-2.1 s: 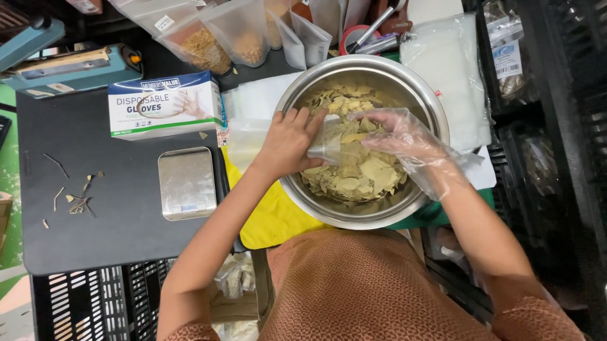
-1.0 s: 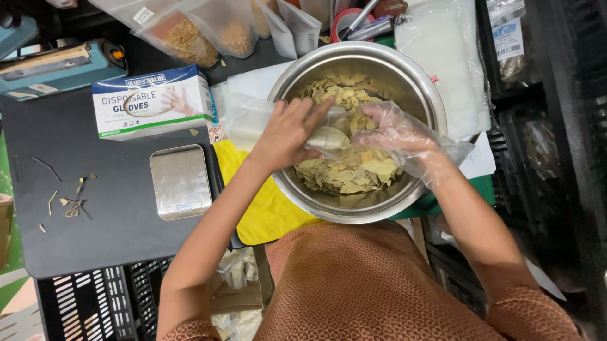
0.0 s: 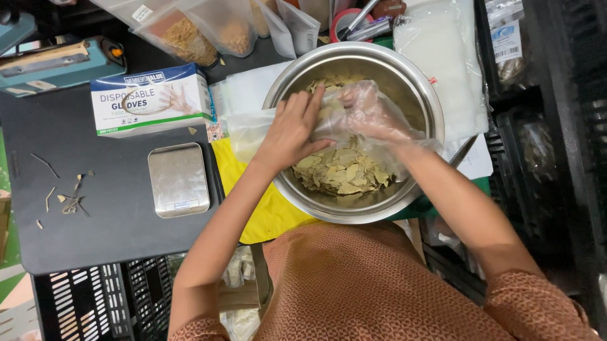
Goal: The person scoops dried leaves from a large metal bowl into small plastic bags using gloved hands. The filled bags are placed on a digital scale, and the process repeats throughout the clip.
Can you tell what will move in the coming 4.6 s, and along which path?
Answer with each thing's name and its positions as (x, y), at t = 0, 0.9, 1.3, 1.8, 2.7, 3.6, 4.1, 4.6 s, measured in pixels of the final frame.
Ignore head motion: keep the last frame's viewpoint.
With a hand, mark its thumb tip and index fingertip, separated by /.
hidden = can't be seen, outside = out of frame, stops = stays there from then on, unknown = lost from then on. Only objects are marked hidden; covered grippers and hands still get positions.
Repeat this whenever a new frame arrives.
small clear plastic pouch: (285, 131) (328, 110) (332, 114) (333, 113) (199, 150) (252, 170) stops
thin dried leaf stem: hidden hidden hidden hidden hidden hidden (132, 135) (74, 191)
left hand: (329, 145)/(322, 88) (356, 128)/(324, 72) (368, 130)/(340, 78) (349, 129)/(312, 77) (218, 161)/(148, 140) (267, 157)/(247, 134) (138, 145)/(130, 145) (64, 189)/(58, 211)
right hand: (335, 130)/(350, 125) (392, 132)/(382, 83) (365, 112)/(363, 112) (356, 125)/(351, 124) (299, 119)/(301, 108) (368, 109)/(363, 107) (356, 116)/(352, 106) (363, 146)/(359, 140)

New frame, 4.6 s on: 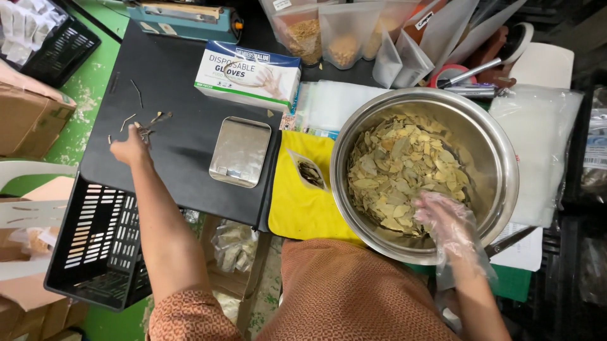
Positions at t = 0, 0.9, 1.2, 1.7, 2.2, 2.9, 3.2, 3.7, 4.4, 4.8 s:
thin dried leaf stem: (142, 130) (160, 113) stops
left hand: (133, 124)/(119, 140) (323, 186)/(291, 143) (321, 188)/(288, 144) stops
right hand: (424, 196)/(422, 189) (403, 187)/(412, 184) (375, 185)/(392, 181) (378, 178)/(410, 164) (357, 190)/(387, 152) (419, 177)/(418, 159) (436, 187)/(431, 169) (395, 224)/(422, 187) (414, 200)/(440, 152) (406, 201)/(441, 165)

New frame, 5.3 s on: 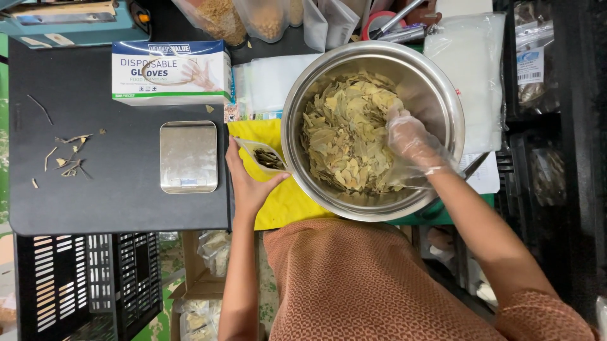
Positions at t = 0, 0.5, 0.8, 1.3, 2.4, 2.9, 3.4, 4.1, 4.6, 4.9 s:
small clear plastic pouch: (264, 156) (277, 142) (311, 147) (313, 140) (366, 106) (356, 109) (363, 111) (341, 137) (328, 142) (329, 143)
handful of dried bay leaves: hidden (398, 125) (415, 101) (389, 111) (414, 98) hidden hidden hidden hidden hidden
left hand: (287, 175)/(228, 136) (291, 158)/(258, 126) (337, 165)/(324, 115) (348, 158)/(333, 102) (379, 127)/(366, 85) (381, 125)/(366, 84) (379, 129)/(364, 89) (344, 155)/(307, 107) (331, 158)/(293, 113) (331, 159)/(292, 113)
right hand: (355, 140)/(380, 112) (362, 134)/(379, 124) (383, 111)/(393, 112) (363, 121)/(379, 93) (394, 111)/(403, 75) (373, 99)/(391, 53) (399, 99)/(393, 96) (376, 155)/(376, 156) (338, 177)/(355, 165) (327, 189)/(351, 164)

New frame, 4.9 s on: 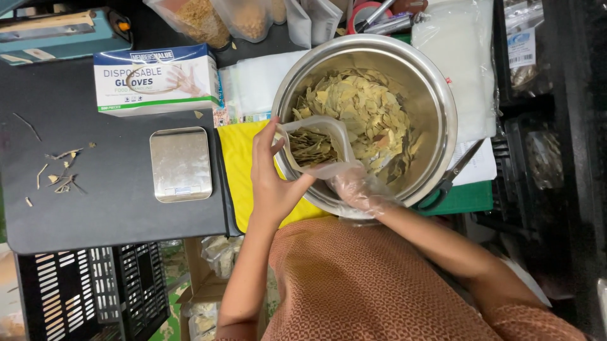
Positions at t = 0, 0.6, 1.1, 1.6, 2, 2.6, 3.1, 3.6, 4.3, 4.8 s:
small clear plastic pouch: (316, 148) (303, 142) (304, 135) (298, 133) (304, 131) (334, 121) (355, 115) (315, 120) (306, 130) (304, 129)
handful of dried bay leaves: hidden hidden hidden hidden hidden (398, 96) (468, 34) (425, 75) (398, 91) (385, 99)
left hand: (320, 163)/(275, 120) (301, 160)/(259, 116) (298, 159)/(263, 112) (294, 157)/(256, 108) (300, 155)/(263, 104) (335, 137)/(299, 85) (368, 130)/(340, 84) (372, 126)/(361, 66) (353, 145)/(332, 81) (342, 140)/(333, 81)
right hand: (321, 190)/(344, 162) (359, 159)/(371, 100) (377, 99)/(369, 79) (365, 105)/(360, 80) (381, 104)/(382, 87) (393, 109)/(401, 109) (429, 55)/(455, 69) (378, 68)/(399, 64) (360, 94)/(374, 87) (352, 108)/(362, 103)

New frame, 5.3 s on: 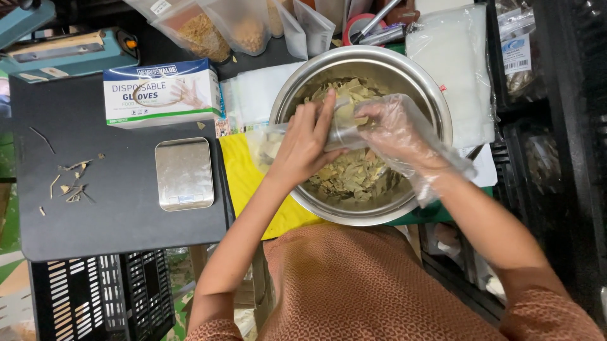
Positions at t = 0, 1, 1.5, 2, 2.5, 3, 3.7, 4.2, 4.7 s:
small clear plastic pouch: (308, 134) (335, 124) (339, 123) (192, 130) (92, 178) (99, 186) (99, 186) (171, 200) (192, 205)
left hand: (343, 146)/(332, 89) (363, 138)/(342, 89) (358, 141)/(335, 87) (259, 127)/(193, 89) (155, 153)/(86, 167) (150, 230)/(89, 260) (180, 206)/(121, 209) (246, 185)/(224, 154) (281, 193)/(265, 159)
right hand: (350, 136)/(346, 124) (357, 129)/(356, 113) (352, 132)/(358, 127) (414, 93)/(417, 90) (356, 159)/(356, 163) (372, 163)/(373, 152) (353, 171)/(358, 159) (258, 167)/(250, 149) (282, 171)/(286, 159)

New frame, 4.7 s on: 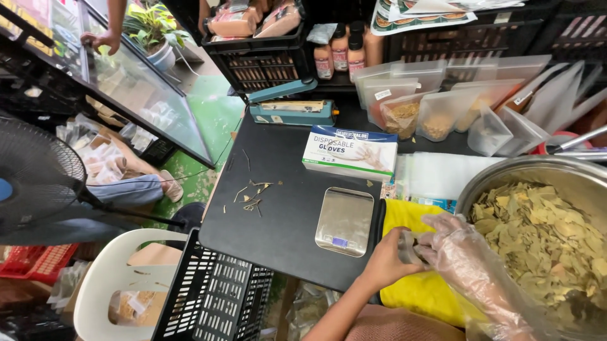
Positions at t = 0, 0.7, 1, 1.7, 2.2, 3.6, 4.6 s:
small clear plastic pouch: (414, 248) (429, 252) (431, 236) (425, 241) (412, 233) (412, 226) (473, 281)
left hand: (429, 268)/(412, 233) (433, 265)/(412, 230) (429, 255)/(398, 225) (422, 258)/(402, 219) (407, 245)/(395, 210) (415, 246)/(411, 220) (451, 252)/(437, 242)
right hand: (421, 249)/(425, 240) (454, 241)/(453, 241) (529, 238)/(529, 248) (408, 235)/(411, 235) (414, 229)/(422, 233) (408, 229)/(403, 216) (438, 224)/(444, 232)

